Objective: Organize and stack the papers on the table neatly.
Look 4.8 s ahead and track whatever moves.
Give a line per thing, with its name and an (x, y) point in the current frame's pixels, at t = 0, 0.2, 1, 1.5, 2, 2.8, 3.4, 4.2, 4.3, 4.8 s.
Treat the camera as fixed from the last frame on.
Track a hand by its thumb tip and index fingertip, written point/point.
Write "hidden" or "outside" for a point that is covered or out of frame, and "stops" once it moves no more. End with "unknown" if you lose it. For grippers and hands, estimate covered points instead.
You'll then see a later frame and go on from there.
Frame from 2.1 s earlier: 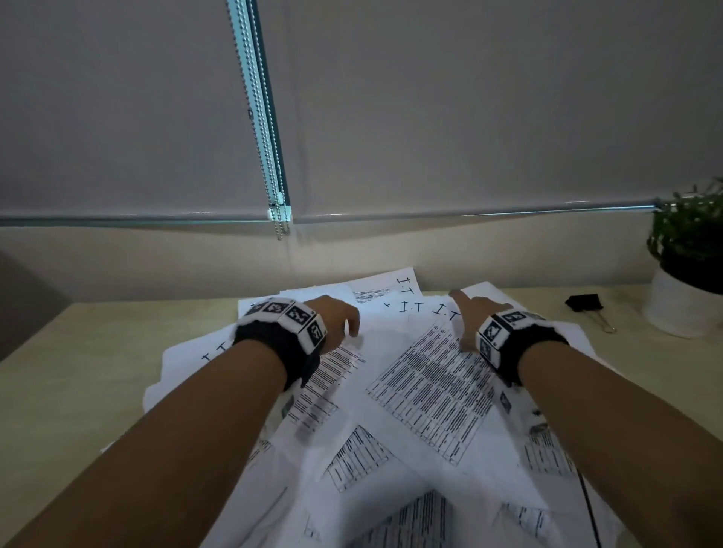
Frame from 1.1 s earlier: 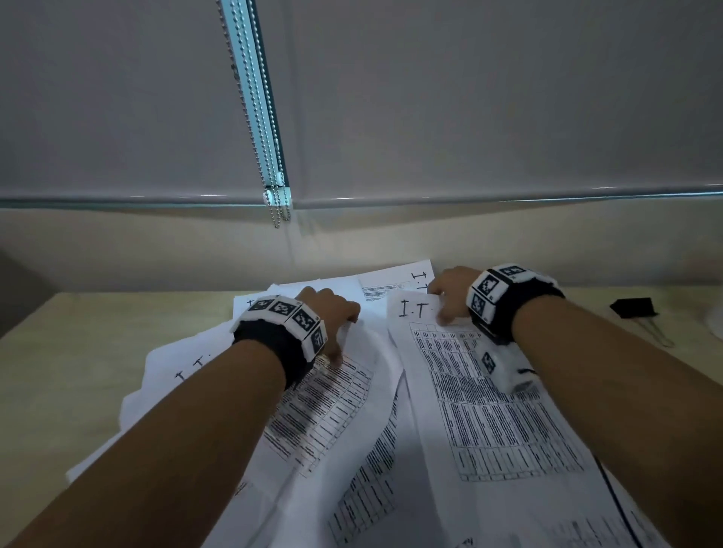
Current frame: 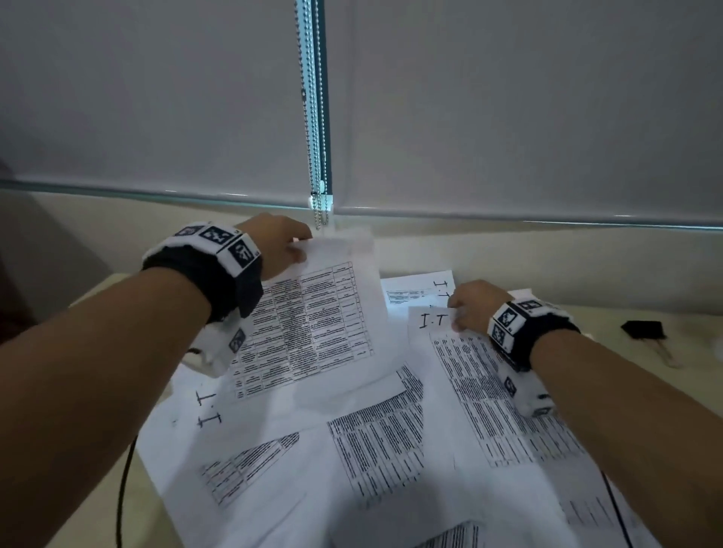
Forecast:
stack of printed papers marked I.T: (291, 330) (290, 317) (371, 167) (338, 229) (364, 202) (323, 292) (342, 295) (418, 275) (431, 279) (442, 204)
printed sheet marked I.T: (486, 395) (480, 363) (434, 315) (438, 249) (386, 198) hidden hidden hidden hidden hidden
printed sheet marked I.T: hidden hidden outside outside outside (531, 481) (602, 492) (566, 422) (583, 436) hidden
left hand: (303, 246)/(306, 246) (307, 235)/(316, 223) (347, 226)/(328, 213) (296, 217)/(308, 193) (332, 212)/(324, 200) (285, 301)/(262, 288) (306, 303)/(285, 290) (387, 251)/(378, 269) (406, 287)/(375, 253) (372, 226)/(354, 206)
right hand: (458, 323)/(459, 327) (460, 285)/(451, 262) (512, 236)/(512, 219) (514, 158)/(512, 140) (411, 55)/outside (571, 390)/(567, 358) (651, 385)/(639, 361) (498, 175)/(492, 160) (500, 180)/(491, 169) (522, 214)/(548, 183)

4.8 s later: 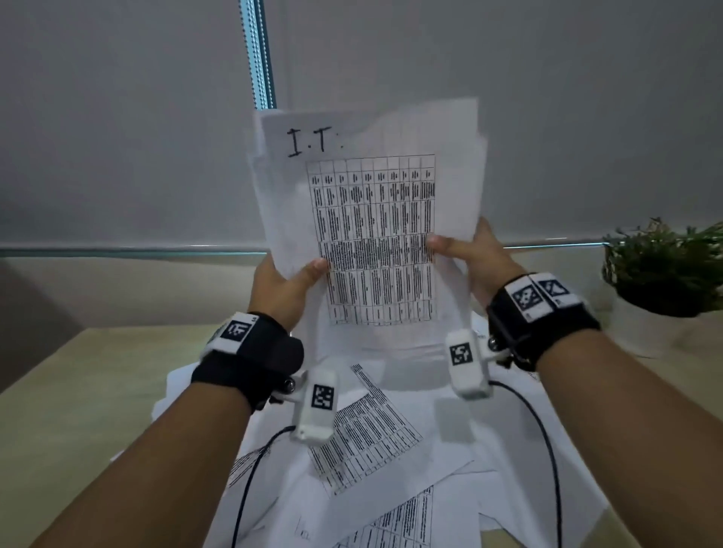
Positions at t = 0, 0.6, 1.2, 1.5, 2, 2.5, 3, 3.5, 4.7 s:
stack of printed papers marked I.T: (373, 235) (371, 280) (371, 252) (400, 250) (383, 325) (366, 251) (183, 338) (170, 363) (143, 391)
printed sheet marked I.T: (361, 435) (361, 435) (361, 435) (361, 435) (361, 435) (361, 435) (310, 447) (349, 293) (353, 419)
left hand: (323, 254)/(309, 242) (321, 270)/(309, 259) (315, 262)/(312, 253) (305, 269)/(252, 241) (308, 311)/(303, 305) (306, 249)/(282, 240) (143, 327)/(93, 305) (134, 350)/(79, 312) (92, 373)/(103, 356)
right hand: (421, 236)/(449, 216) (425, 279)/(432, 265) (429, 321)/(452, 316) (472, 287)/(471, 263) (458, 308)/(504, 259) (407, 243)/(413, 230) (309, 398)/(339, 367) (407, 261)/(413, 224) (377, 357)/(365, 356)

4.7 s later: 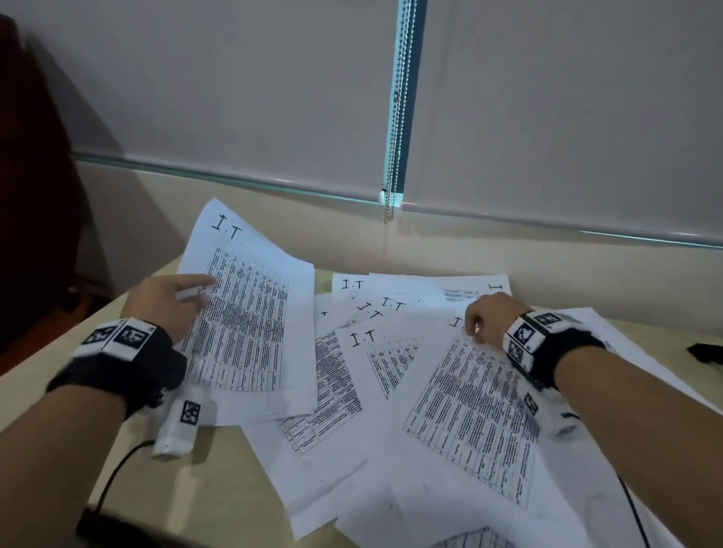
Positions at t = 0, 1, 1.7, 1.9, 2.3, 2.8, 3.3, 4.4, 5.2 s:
stack of printed papers marked I.T: (246, 322) (253, 326) (238, 328) (241, 324) (242, 319) (257, 322) (280, 318) (345, 279) (231, 292)
printed sheet marked I.T: (474, 412) (456, 439) (425, 397) (416, 401) (403, 413) (520, 418) (541, 476) (364, 288) hidden
printed sheet marked I.T: (386, 367) (386, 367) (386, 367) (386, 367) (386, 367) (386, 367) (386, 367) (386, 367) (474, 432)
left hand: (206, 296)/(216, 281) (219, 302)/(228, 288) (203, 306)/(213, 292) (205, 299)/(215, 285) (214, 288)/(224, 276) (225, 292)/(237, 280) (246, 286)/(256, 274) (290, 275)/(275, 265) (177, 293)/(161, 285)
right hand: (480, 341)/(467, 337) (385, 354)/(373, 344) (391, 307)/(380, 301) (393, 306)/(383, 306) (421, 307)/(405, 308) (464, 308)/(443, 314) (439, 379)/(440, 341) (406, 182)/(411, 138) (438, 357)/(436, 333)

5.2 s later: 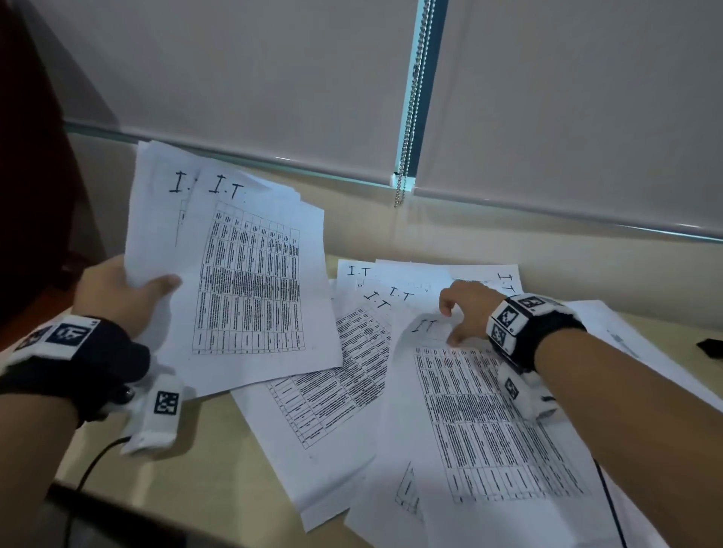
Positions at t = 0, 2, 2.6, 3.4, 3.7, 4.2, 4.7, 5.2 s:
stack of printed papers marked I.T: (235, 275) (219, 209) (486, 229) (323, 250) (303, 262) (304, 255) (350, 251) (336, 248)
printed sheet marked I.T: (486, 424) (533, 174) (639, 281) (348, 263) hidden hidden hidden hidden
printed sheet marked I.T: hidden (511, 509) (511, 509) (511, 509) (511, 509) (511, 509) (511, 509) (481, 461)
printed sheet marked I.T: hidden (558, 425) (558, 425) (558, 425) (529, 413) (590, 372) outside (627, 436)
left hand: (179, 273)/(162, 265) (158, 221)/(132, 227) (434, 215)/(433, 208) (281, 259)/(266, 255) (268, 272)/(258, 263) (269, 260)/(254, 258) (321, 253)/(307, 264) (306, 243)/(290, 250)
right hand: (447, 347)/(446, 321) (646, 49)/(685, 18) (591, 83)/(580, 69) (538, 335)/(540, 288) (516, 396)/(522, 318) (601, 360)/(598, 319) (544, 429)/(553, 367) (491, 353)/(456, 316)

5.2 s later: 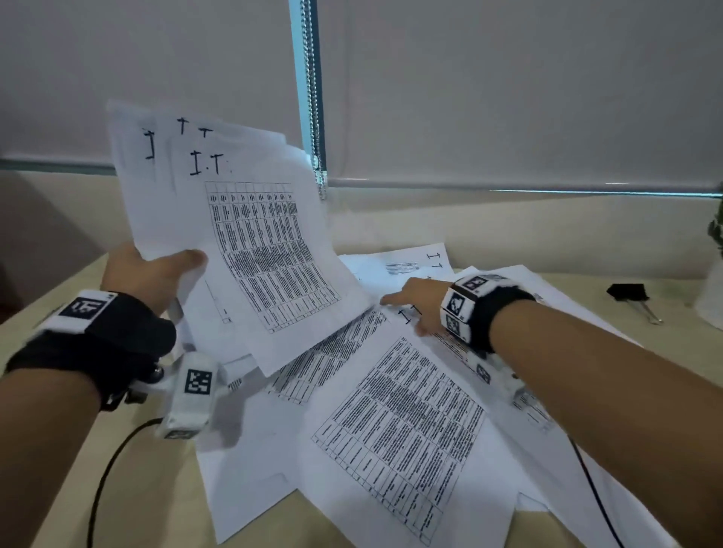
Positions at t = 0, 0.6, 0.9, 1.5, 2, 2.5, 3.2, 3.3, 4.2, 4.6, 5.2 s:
stack of printed papers marked I.T: (239, 249) (185, 247) (173, 249) (133, 249) (293, 184) (415, 232) (440, 254) (438, 255) (443, 200) (486, 215) (458, 282)
printed sheet marked I.T: (401, 435) (423, 450) (386, 415) (352, 343) (396, 224) (472, 226) hidden hidden hidden hidden hidden
left hand: (202, 247)/(190, 257) (136, 267)/(121, 283) (130, 255)/(111, 243) (78, 251)/(59, 242) (244, 177)/(241, 175) (373, 228)/(361, 215) (387, 214)/(335, 197) (389, 218)/(358, 204) (365, 195)/(360, 185) (377, 245)/(311, 189) (371, 250)/(349, 229)
right hand: (419, 330)/(385, 300) (423, 335)/(424, 317) (397, 305)/(394, 295) (380, 249)/(384, 242) (349, 78)/(354, 55) (428, 70)/(434, 41) (517, 237)/(546, 196) (514, 246)/(531, 206) (503, 301)/(532, 303) (593, 230)/(595, 213) (562, 270)/(583, 241)

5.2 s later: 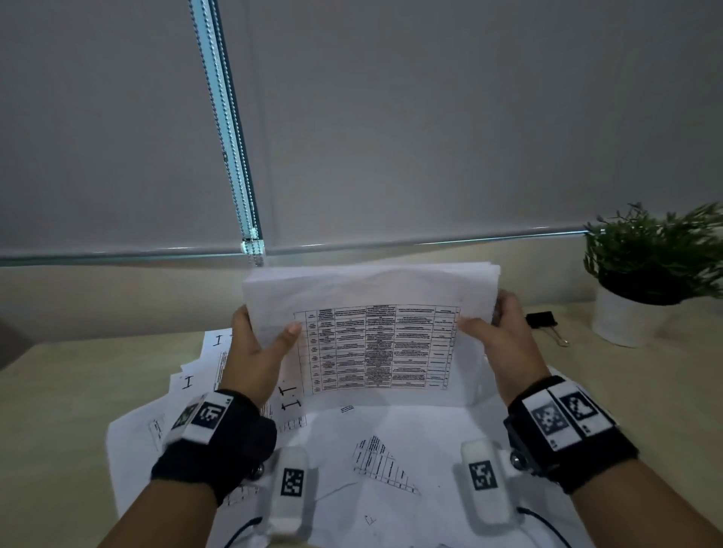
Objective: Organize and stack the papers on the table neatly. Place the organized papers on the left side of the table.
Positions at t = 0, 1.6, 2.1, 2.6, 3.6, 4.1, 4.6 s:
stack of printed papers marked I.T: (375, 339) hidden hidden outside stops
printed sheet marked I.T: hidden (286, 405) (286, 405) (286, 405) (272, 362) (138, 379) (73, 323)
printed sheet marked I.T: hidden (336, 387) (336, 387) (336, 387) (336, 387) (292, 399) (260, 272)

